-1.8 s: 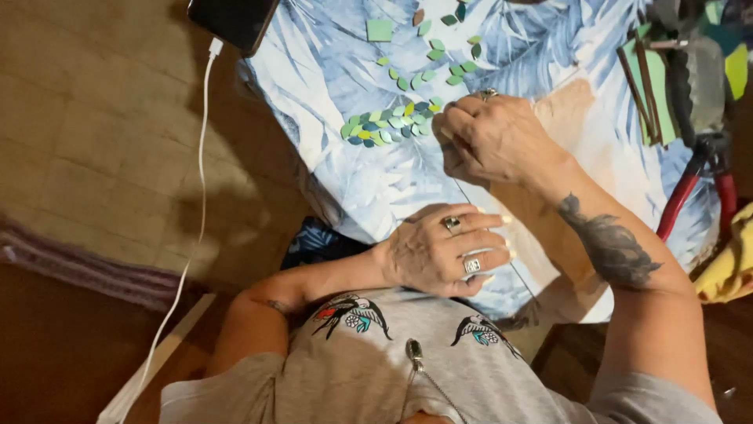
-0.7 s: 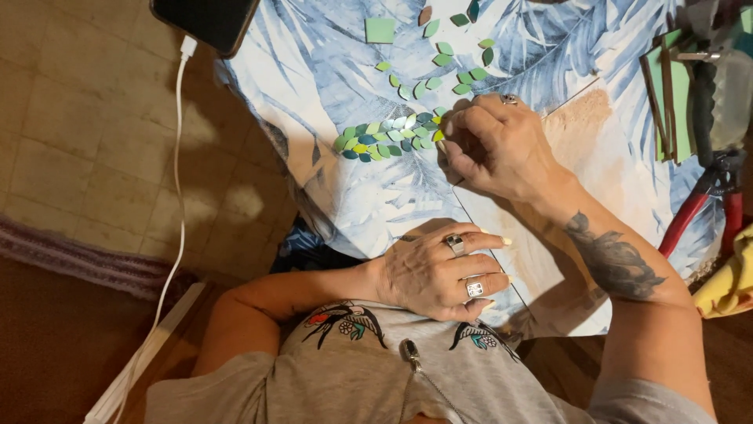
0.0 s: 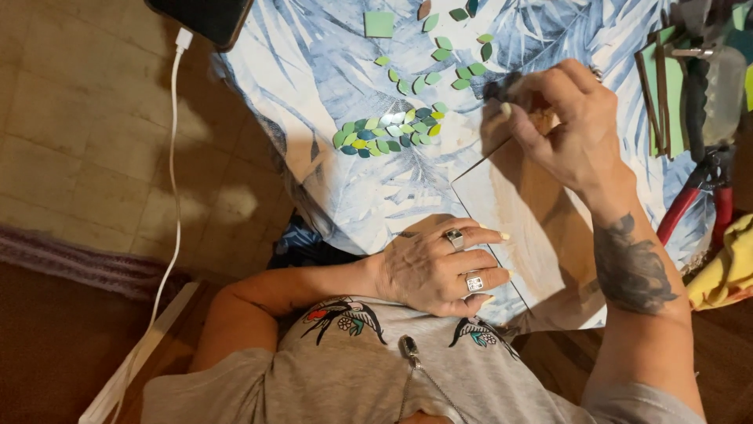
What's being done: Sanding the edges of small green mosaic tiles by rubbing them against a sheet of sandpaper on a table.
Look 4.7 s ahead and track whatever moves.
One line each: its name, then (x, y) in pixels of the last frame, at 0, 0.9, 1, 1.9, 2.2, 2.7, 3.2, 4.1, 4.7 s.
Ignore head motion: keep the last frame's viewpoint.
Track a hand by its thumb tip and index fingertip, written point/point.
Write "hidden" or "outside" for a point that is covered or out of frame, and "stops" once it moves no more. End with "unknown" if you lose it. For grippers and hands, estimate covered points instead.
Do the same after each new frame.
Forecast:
green leaf-shaped mosaic tile: (476, 68) (476, 68) (476, 68) (476, 68) (476, 68) (477, 84) (524, 234) (550, 284) (544, 289)
left hand: (486, 290)/(503, 276) (485, 280)/(493, 270) (485, 280)/(492, 270) (486, 283)/(492, 272) (486, 283)/(491, 272) (484, 282)/(493, 275) (492, 275)/(511, 261) (548, 291)/(566, 280) (540, 300)/(554, 288)
right hand: (513, 107)/(518, 92) (459, 114)/(447, 91) (457, 113)/(450, 92) (535, 66)/(535, 56) (498, 82)/(497, 68) (487, 88)/(495, 68) (530, 227)/(536, 220) (554, 281)/(576, 272) (547, 284)/(536, 294)

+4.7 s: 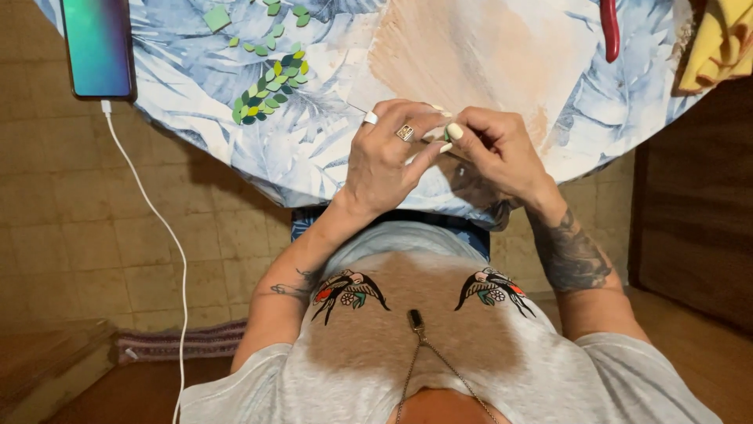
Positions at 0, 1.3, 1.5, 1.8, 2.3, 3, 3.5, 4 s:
left hand: (445, 145)/(445, 125) (456, 204)/(456, 148) (456, 208)/(456, 150) (450, 213)/(454, 152) (447, 215)/(452, 152) (447, 210)/(449, 151) (448, 208)/(447, 150) (447, 217)/(448, 149)
right hand: (449, 129)/(452, 145) (455, 97)/(465, 106) (415, 14)/(422, 21) (508, 147)/(516, 149) (421, 54)/(433, 53) (412, 41)/(420, 44) (424, 58)/(432, 61) (483, 132)/(494, 135)

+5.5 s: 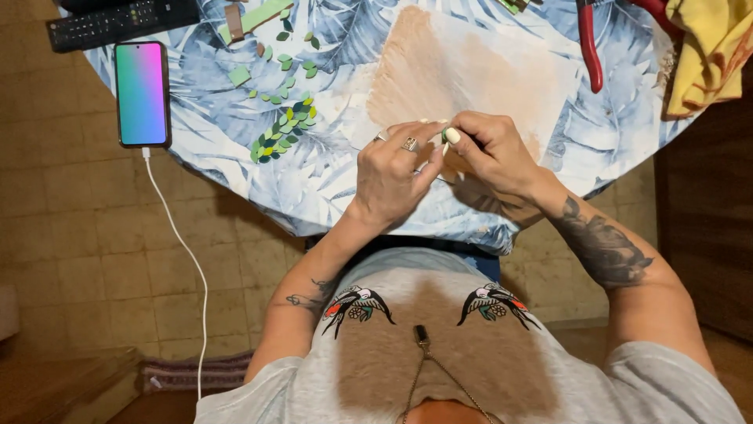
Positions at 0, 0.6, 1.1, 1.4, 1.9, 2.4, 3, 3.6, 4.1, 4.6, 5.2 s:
green leaf-shaped mosaic tile: (445, 137) hidden hidden hidden hidden (429, 137) (437, 156) (436, 160) hidden hidden (477, 158)
left hand: (441, 148)/(445, 127) (435, 211)/(434, 168) (440, 216)/(433, 167) (443, 219)/(433, 167) (443, 226)/(433, 169) (419, 168)/(410, 138) (444, 180)/(431, 129) (435, 168)/(434, 152) (432, 185)/(431, 155) (431, 199)/(430, 163) (457, 179)/(459, 143)
right hand: (446, 133)/(451, 148) (403, 81)/(413, 85) (496, 178)/(502, 175) (380, 73)/(389, 68) (456, 166)/(462, 158) (432, 123)/(434, 141) (436, 140)/(434, 161) (446, 149)/(437, 170) (477, 163)/(491, 166) (386, 70)/(392, 73) (482, 157)/(486, 172)

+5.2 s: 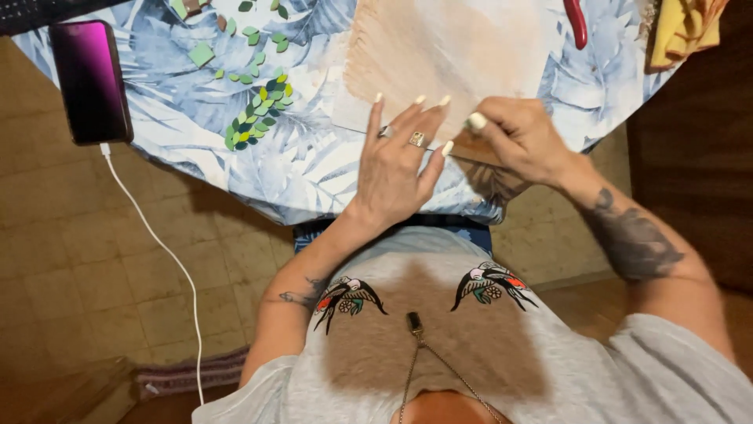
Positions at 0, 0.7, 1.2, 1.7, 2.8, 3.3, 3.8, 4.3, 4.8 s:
green leaf-shaped mosaic tile: (468, 125) (444, 132) (445, 137) hidden hidden hidden hidden (452, 128) (449, 134)
left hand: (450, 149)/(449, 110) (439, 145)/(447, 116) (438, 145)/(447, 117) (432, 176)/(428, 137) (437, 177)/(425, 138) (437, 179)/(426, 136) (435, 163)/(426, 129) (443, 144)/(454, 117) (444, 144)/(449, 126)
right hand: (473, 123)/(478, 139) (445, 120)/(456, 148) (442, 124)/(454, 148) (413, 71)/(415, 75) (449, 134)/(456, 126) (362, 42)/(377, 47) (497, 106)/(499, 110) (452, 119)/(456, 138) (448, 130)/(452, 145)

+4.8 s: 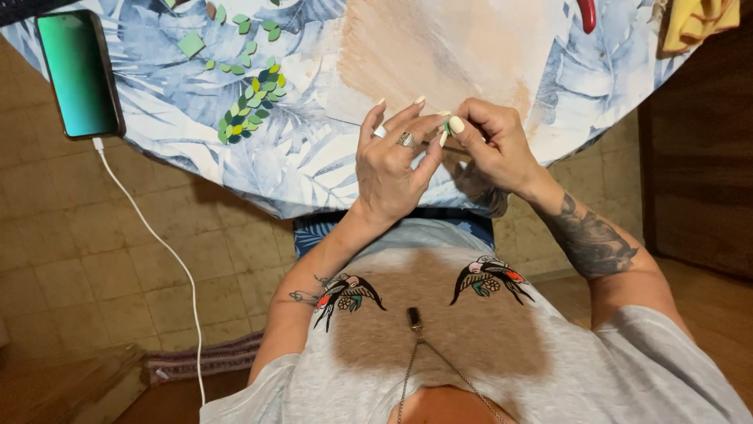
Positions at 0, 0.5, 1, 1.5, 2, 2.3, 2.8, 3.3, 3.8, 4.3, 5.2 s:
left hand: (442, 137)/(447, 119) (433, 167)/(424, 132) (429, 172)/(422, 133) (423, 172)/(420, 130) (424, 160)/(420, 132) (441, 145)/(446, 112) (440, 141)/(445, 121) (435, 181)/(423, 138) (435, 185)/(421, 137) stops
right hand: (446, 122)/(451, 138) (462, 128)/(472, 125) (425, 100)/(438, 107) (374, 16)/(382, 26) (512, 116)/(512, 109) (449, 127)/(456, 141) (447, 126)/(456, 143) (486, 131)/(496, 130) (395, 68)/(409, 72) (380, 59)/(389, 69) (372, 39)/(374, 40)

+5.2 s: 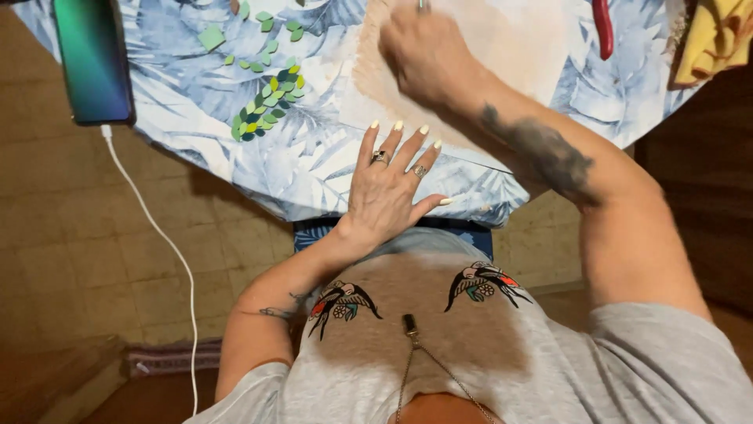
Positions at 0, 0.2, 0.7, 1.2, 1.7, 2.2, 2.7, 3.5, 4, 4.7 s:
green leaf-shaped mosaic tile: hidden hidden hidden (485, 129) (467, 137) hidden hidden hidden hidden hidden
left hand: (445, 198)/(435, 146) (447, 196)/(435, 143) (445, 199)/(433, 144) (454, 170)/(448, 129) (461, 150)/(466, 130) (454, 177)/(445, 141) (444, 193)/(436, 142) (444, 197)/(434, 143) (445, 197)/(431, 141) (450, 164)/(455, 132)
right hand: (393, 46)/(394, 46) (477, 148)/(477, 139) (383, 42)/(390, 47) (491, 133)/(493, 137) (473, 135)/(476, 149) (509, 140)/(519, 142) (382, 44)/(402, 51) (396, 73)/(408, 77) (392, 81)/(398, 73) (485, 145)/(484, 151)

